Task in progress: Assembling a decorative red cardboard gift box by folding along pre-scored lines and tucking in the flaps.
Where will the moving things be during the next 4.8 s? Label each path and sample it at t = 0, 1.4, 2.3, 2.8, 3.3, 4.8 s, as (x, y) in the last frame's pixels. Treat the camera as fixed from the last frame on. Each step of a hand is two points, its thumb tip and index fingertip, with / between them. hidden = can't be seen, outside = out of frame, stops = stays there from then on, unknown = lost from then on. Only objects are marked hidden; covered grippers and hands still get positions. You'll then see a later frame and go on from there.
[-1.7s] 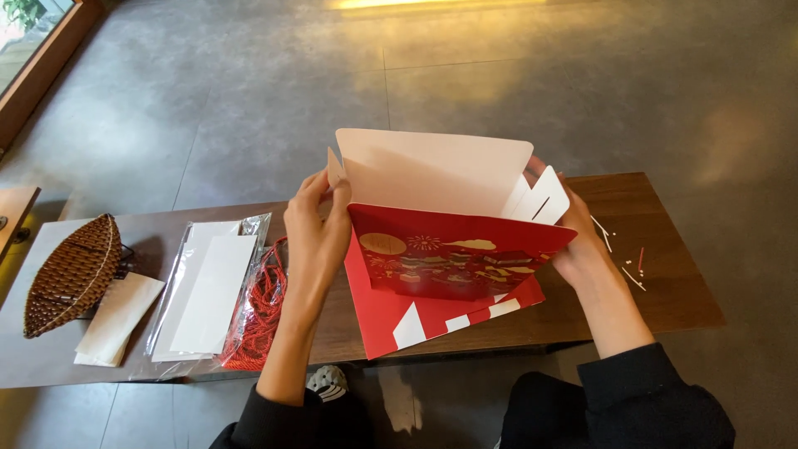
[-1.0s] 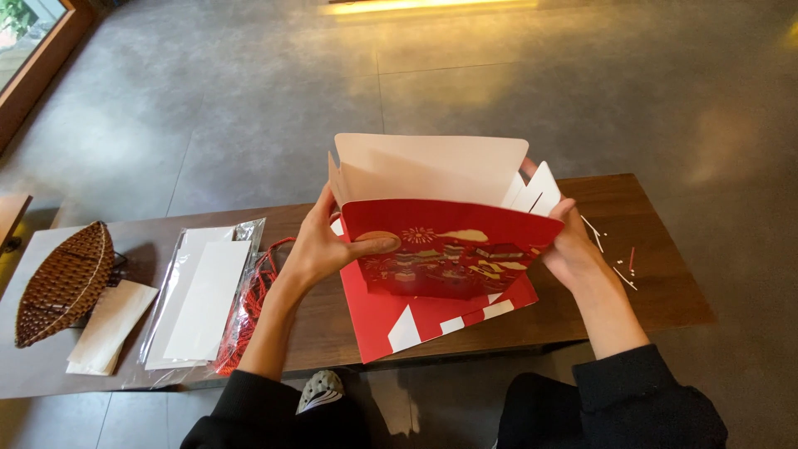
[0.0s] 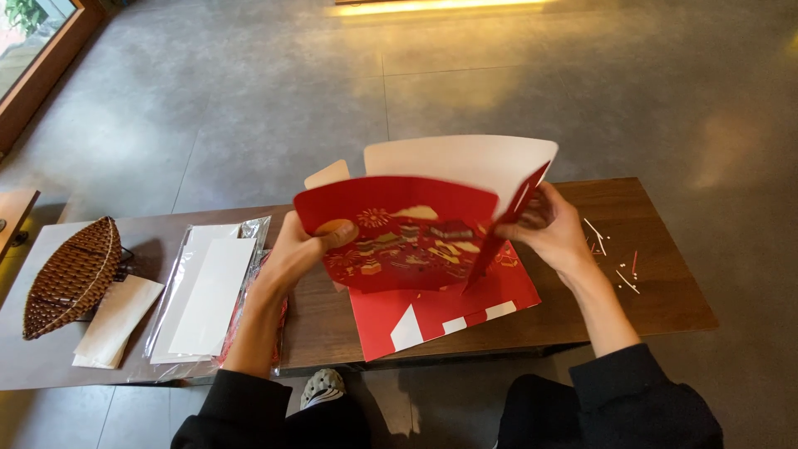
red decorated cardboard gift box: (421, 222) (424, 197) (437, 219) (432, 227) stops
left hand: (362, 227)/(358, 219) (356, 202)/(348, 206) (436, 226)/(434, 177) (452, 222)/(450, 194) (442, 237)/(430, 188) (447, 260)/(417, 206)
right hand: (491, 238)/(519, 186) (531, 182)/(530, 184) (538, 191)/(539, 166) (493, 215)/(482, 195) (496, 211)/(488, 184) (478, 222)/(473, 207)

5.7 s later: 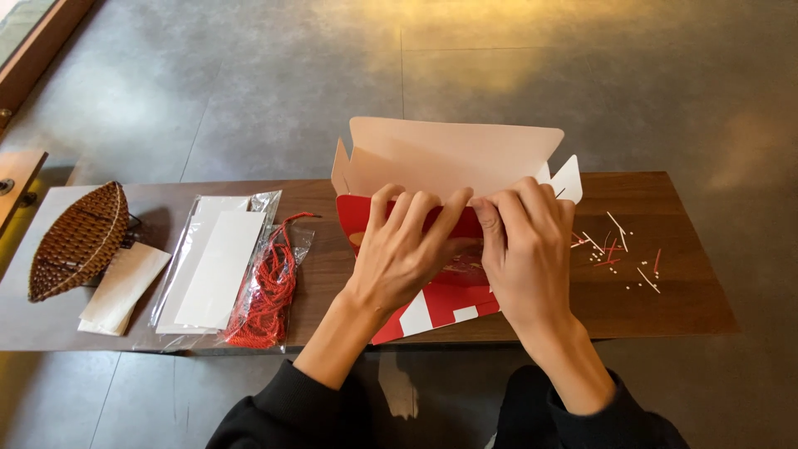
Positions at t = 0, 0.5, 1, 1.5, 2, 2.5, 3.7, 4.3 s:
red decorated cardboard gift box: (454, 207) (445, 210) (441, 212) (445, 215) (450, 216) (447, 219) (425, 215) (456, 236)
left hand: (470, 231)/(465, 193) (469, 229)/(455, 192) (466, 228)/(443, 196) (457, 229)/(429, 192) (455, 241)/(437, 191) (460, 248)/(433, 206) (434, 243)/(395, 234) (460, 289)/(440, 251)
right hand: (474, 198)/(487, 219) (468, 199)/(476, 207) (478, 203)/(471, 205) (480, 207)/(483, 211) (484, 199)/(492, 223) (487, 195)/(498, 240) (450, 242)/(456, 226) (460, 239)/(473, 261)

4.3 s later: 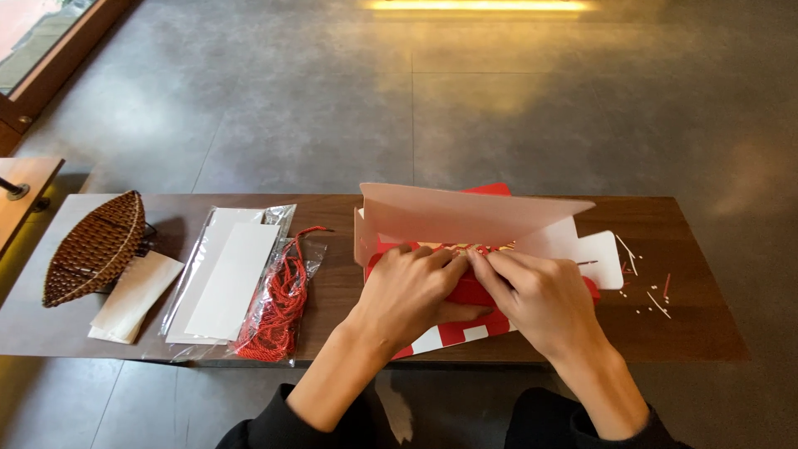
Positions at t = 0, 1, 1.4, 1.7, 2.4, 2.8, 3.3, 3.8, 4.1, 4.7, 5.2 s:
red decorated cardboard gift box: (474, 256) (488, 286) (474, 286) (480, 287) (476, 282) (487, 293) (490, 291) (463, 290) (477, 291) (494, 285) (488, 279)
left hand: (476, 309)/(457, 270) (434, 223)/(428, 221) (394, 182)/(394, 219) (408, 157)/(432, 205) (443, 222)/(471, 202) (428, 235)/(503, 208) (508, 263)/(508, 223) (473, 257)/(475, 232) (432, 266)/(494, 219) (492, 215)/(488, 216) (519, 215)/(514, 214)
right hand: (478, 259)/(491, 281) (541, 245)/(563, 258) (537, 245)/(525, 238) (550, 245)/(538, 240) (531, 248)/(525, 251) (542, 220)/(532, 259) (528, 266)/(534, 238) (537, 263)/(530, 252) (549, 267)/(541, 248) (571, 252)/(549, 226) (580, 249)/(571, 221)

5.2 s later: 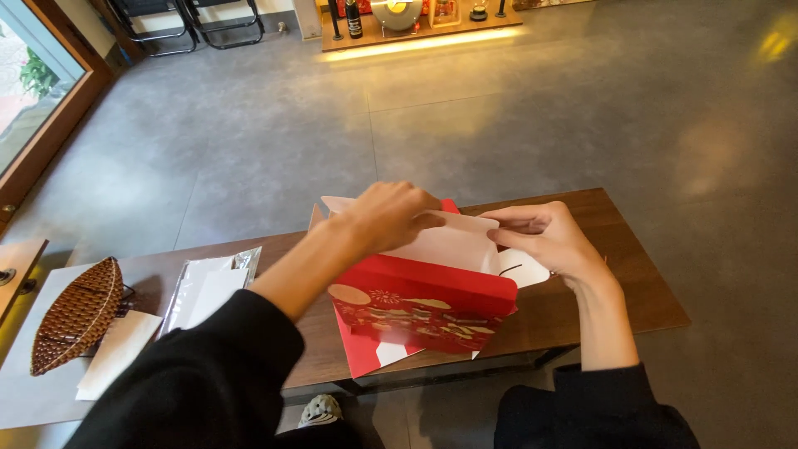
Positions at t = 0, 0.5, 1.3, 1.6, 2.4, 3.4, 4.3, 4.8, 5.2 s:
red decorated cardboard gift box: (421, 277) (420, 276) (408, 274) (406, 275) (402, 276) (406, 266) (416, 265) (413, 275) (409, 277)
left hand: (437, 218)/(437, 218) (434, 207)/(433, 208) (432, 205)/(440, 202) (428, 203)/(430, 209) (433, 211)/(445, 202) (425, 198)/(433, 204) (411, 213)/(414, 215) (416, 213)/(415, 216) (382, 227)/(388, 220)
right hand: (490, 238)/(481, 216) (486, 217)/(472, 212) (467, 219)/(471, 200) (465, 223)/(471, 202) (466, 221)/(465, 214) (471, 206)/(465, 199) (464, 203)/(460, 189) (457, 220)/(457, 205) (455, 223)/(457, 210)

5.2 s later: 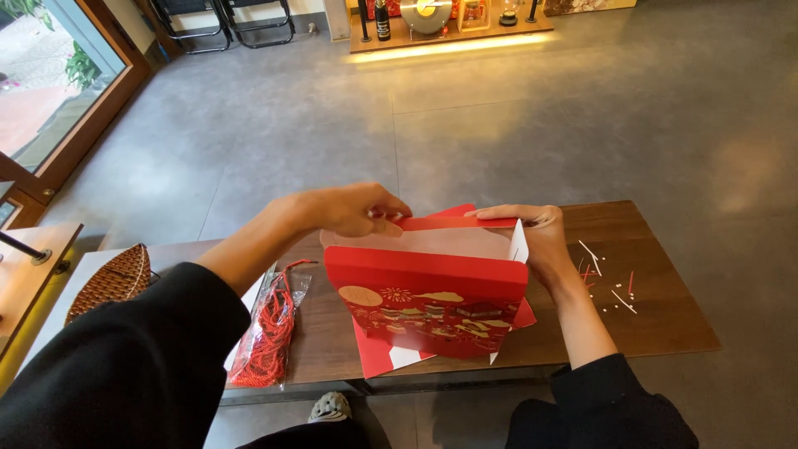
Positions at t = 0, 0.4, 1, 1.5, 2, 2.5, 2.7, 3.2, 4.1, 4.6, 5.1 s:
red decorated cardboard gift box: (426, 282) (429, 279) (444, 276) (447, 274) (446, 275) (446, 271) (446, 274) (429, 260) (384, 239) (358, 230) (369, 235)
left hand: (403, 230)/(409, 224) (406, 229)/(412, 218) (372, 219)/(386, 212) (384, 231)/(391, 214) (432, 232)/(433, 223) (448, 224)/(449, 210) (471, 231)/(469, 218) (442, 226)/(453, 197) (396, 262)/(367, 229) (388, 267)/(328, 257) (336, 238)/(296, 244)
right hand: (477, 230)/(479, 217) (479, 226)/(482, 215) (502, 242)/(491, 212) (491, 231)/(485, 214) (491, 226)/(488, 214) (487, 224)/(488, 213) (487, 227)/(492, 216) (470, 250)/(476, 231) (426, 231)/(422, 214) (386, 294)/(404, 241) (429, 256)/(420, 234)

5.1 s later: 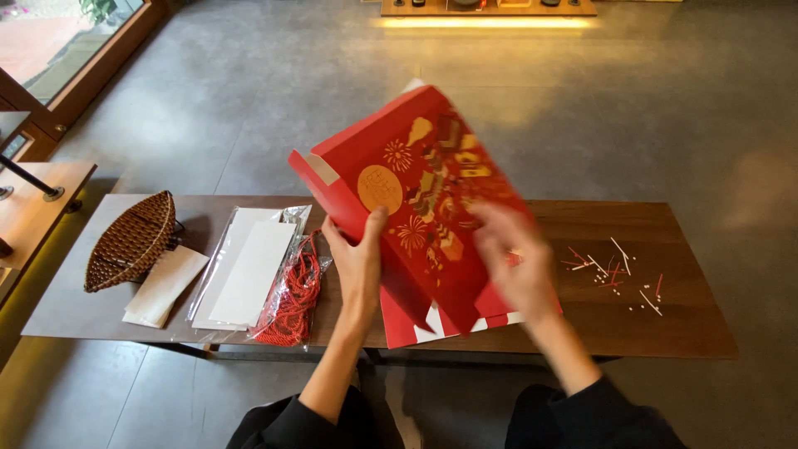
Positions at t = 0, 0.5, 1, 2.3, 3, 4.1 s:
red decorated cardboard gift box: (418, 206) (472, 250) (463, 238) (459, 232) (426, 189) (438, 222)
left hand: (390, 206)/(338, 207) (352, 201)/(399, 252) (381, 205)/(374, 250) (375, 173)/(354, 154) (465, 255)/(361, 193) (393, 233)/(365, 167)
right hand: (478, 235)/(472, 211) (576, 196)/(539, 194) (559, 199)/(534, 200) (536, 205)/(538, 200) (441, 264)/(455, 215) (528, 203)/(526, 159)

